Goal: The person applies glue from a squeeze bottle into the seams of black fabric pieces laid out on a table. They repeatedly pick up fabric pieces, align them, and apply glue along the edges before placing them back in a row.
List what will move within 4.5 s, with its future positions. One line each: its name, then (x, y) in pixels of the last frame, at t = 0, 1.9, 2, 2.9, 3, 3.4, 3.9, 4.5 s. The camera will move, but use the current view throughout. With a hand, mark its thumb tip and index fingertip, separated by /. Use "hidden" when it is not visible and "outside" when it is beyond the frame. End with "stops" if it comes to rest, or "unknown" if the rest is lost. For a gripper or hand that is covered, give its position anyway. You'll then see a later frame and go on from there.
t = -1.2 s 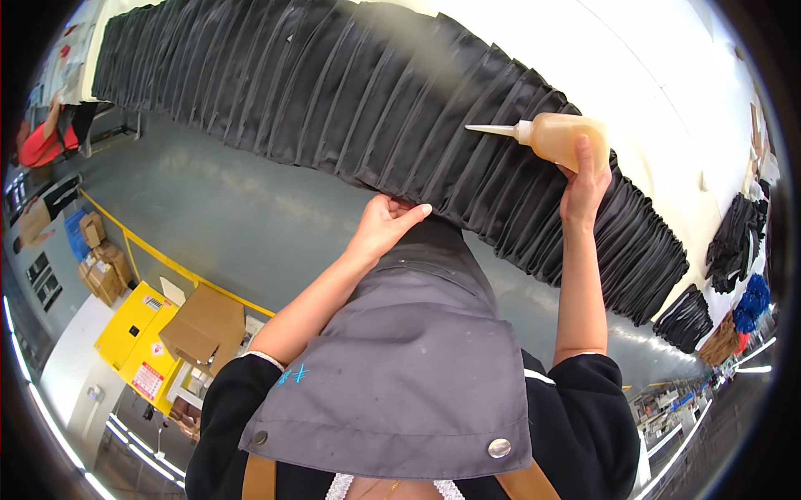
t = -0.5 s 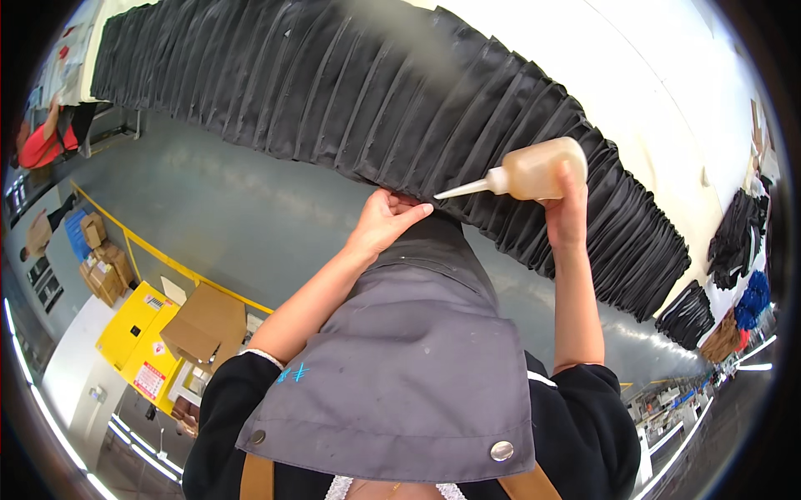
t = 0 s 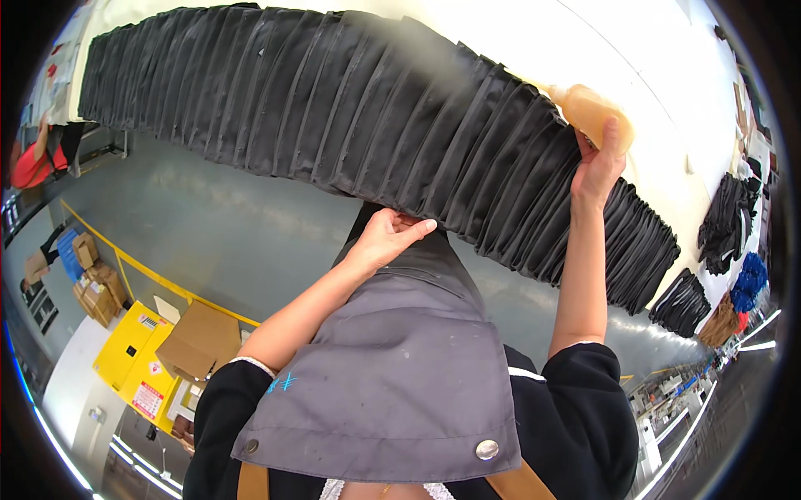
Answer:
translucent glue squeeze bottle: (592, 116) (562, 185) (577, 188) (596, 134) (595, 132) (586, 130) (567, 149) (538, 189)
left hand: (431, 223)/(423, 222) (434, 222)/(421, 216) (435, 224)/(423, 216) (444, 216)/(441, 220) stops
right hand: (615, 119)/(610, 108) (578, 181)/(547, 164) (592, 186)/(552, 162) (618, 140)/(610, 127) (616, 137)/(609, 124) (606, 129)/(598, 116) (586, 146)/(580, 132) (553, 186)/(549, 169)

